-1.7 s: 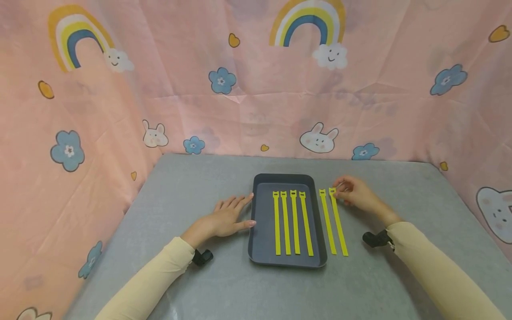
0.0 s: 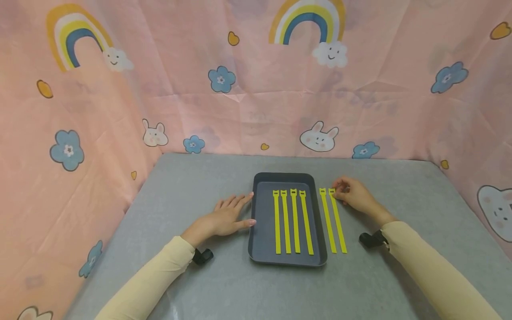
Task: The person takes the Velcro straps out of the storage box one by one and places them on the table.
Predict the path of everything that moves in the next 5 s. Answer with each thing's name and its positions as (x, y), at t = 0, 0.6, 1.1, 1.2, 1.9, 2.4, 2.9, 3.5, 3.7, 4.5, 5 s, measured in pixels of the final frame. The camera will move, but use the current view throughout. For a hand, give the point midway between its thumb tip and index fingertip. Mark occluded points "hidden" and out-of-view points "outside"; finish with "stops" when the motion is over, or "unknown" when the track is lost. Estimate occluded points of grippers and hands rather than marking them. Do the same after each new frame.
right hand: (340, 190) (340, 191) (341, 185) (342, 182) (333, 168) (314, 173) (295, 175) (284, 187) (283, 188) (283, 193) (282, 193)

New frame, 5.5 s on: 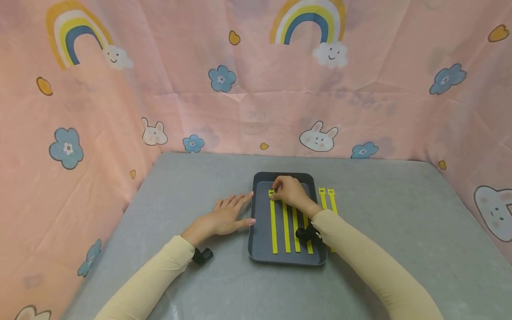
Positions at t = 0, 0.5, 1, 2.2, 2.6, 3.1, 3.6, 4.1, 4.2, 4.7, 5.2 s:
yellow Velcro strap: (274, 221) (273, 222) (276, 222) (273, 195) (280, 185) (305, 175) (336, 175) (352, 190) (355, 197) (359, 213) (354, 219)
right hand: (278, 193) (277, 194) (276, 192) (278, 164) (288, 153) (315, 139) (347, 139) (363, 155) (364, 160) (366, 178) (357, 183)

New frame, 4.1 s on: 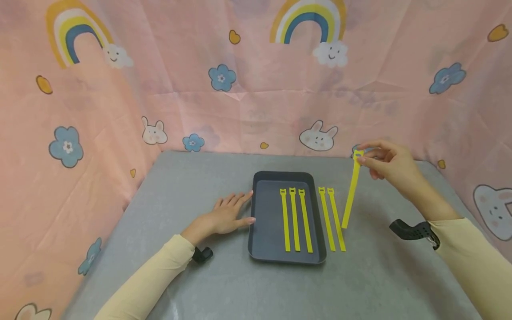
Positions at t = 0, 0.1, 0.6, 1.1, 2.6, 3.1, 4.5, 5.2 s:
yellow Velcro strap: (352, 189) (355, 196) (359, 212) (354, 218) (346, 218) stops
right hand: (363, 155) (364, 159) (365, 177) (357, 182) (346, 187) (345, 189) (346, 178) (325, 162)

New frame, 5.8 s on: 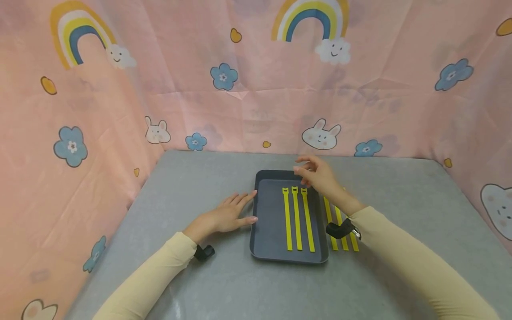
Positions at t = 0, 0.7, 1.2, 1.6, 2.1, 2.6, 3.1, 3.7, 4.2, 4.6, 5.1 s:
yellow Velcro strap: (287, 219) (287, 219) (287, 219) (288, 219) (285, 218) (274, 217) (274, 217) (275, 217) (274, 216) (273, 216) (272, 211)
right hand: (301, 165) (293, 182) (292, 188) (291, 190) (287, 191) (281, 190) (279, 187) (279, 188) (279, 189) (279, 189) (279, 181)

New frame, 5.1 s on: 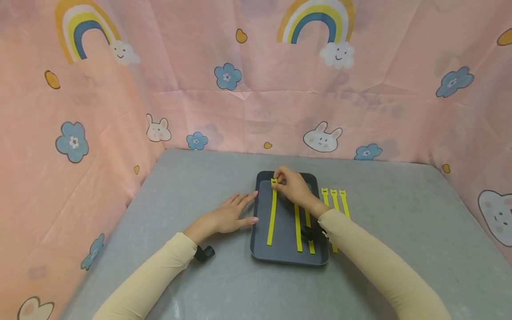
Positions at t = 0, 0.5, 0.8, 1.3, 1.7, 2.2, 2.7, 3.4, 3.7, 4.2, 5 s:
yellow Velcro strap: (273, 212) (273, 209) (272, 207) (275, 198) (277, 195) (290, 186) (321, 179) (371, 197) (379, 212) (372, 222) (360, 219)
right hand: (280, 182) (280, 178) (280, 175) (283, 169) (286, 165) (303, 155) (336, 146) (386, 164) (390, 178) (379, 186) (362, 185)

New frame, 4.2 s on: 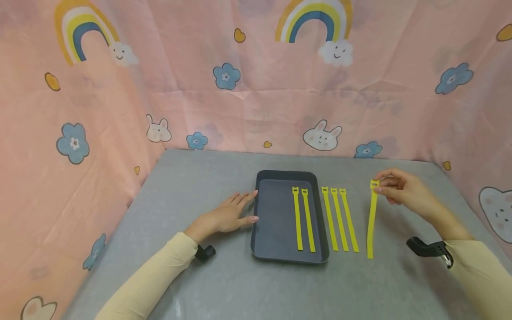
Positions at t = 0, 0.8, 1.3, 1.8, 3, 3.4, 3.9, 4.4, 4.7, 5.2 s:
yellow Velcro strap: (372, 220) (360, 217) stops
right hand: (379, 184) (362, 183) (358, 186) (357, 188) (357, 190) (358, 181) (342, 166) (322, 165) (312, 170) (296, 185)

